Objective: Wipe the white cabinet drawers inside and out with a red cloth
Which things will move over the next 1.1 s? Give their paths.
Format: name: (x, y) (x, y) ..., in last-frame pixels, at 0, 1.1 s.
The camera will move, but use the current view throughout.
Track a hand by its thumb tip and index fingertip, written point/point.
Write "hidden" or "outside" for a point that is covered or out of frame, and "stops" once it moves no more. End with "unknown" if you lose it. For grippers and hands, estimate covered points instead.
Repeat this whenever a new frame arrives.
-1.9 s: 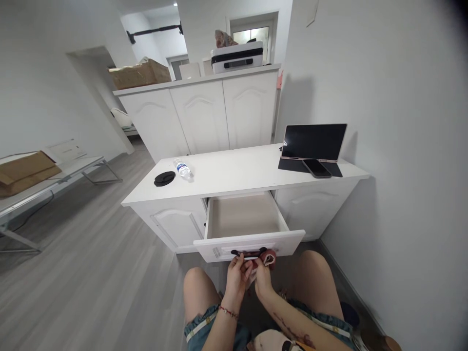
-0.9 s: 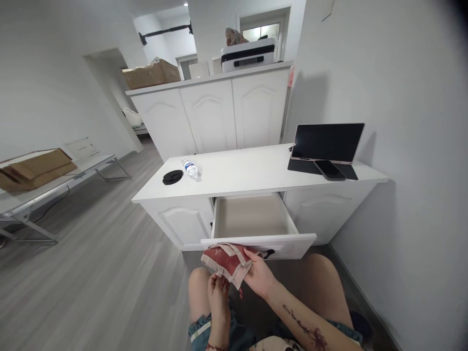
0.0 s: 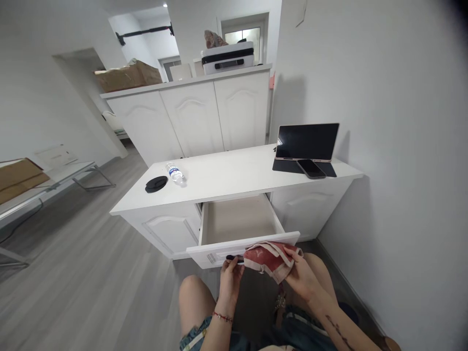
white drawer with black handle: (241, 247) (239, 228)
left hand: (238, 258)/(231, 263) (235, 235)/(229, 240)
right hand: (281, 248)/(278, 244) (288, 253)/(288, 253)

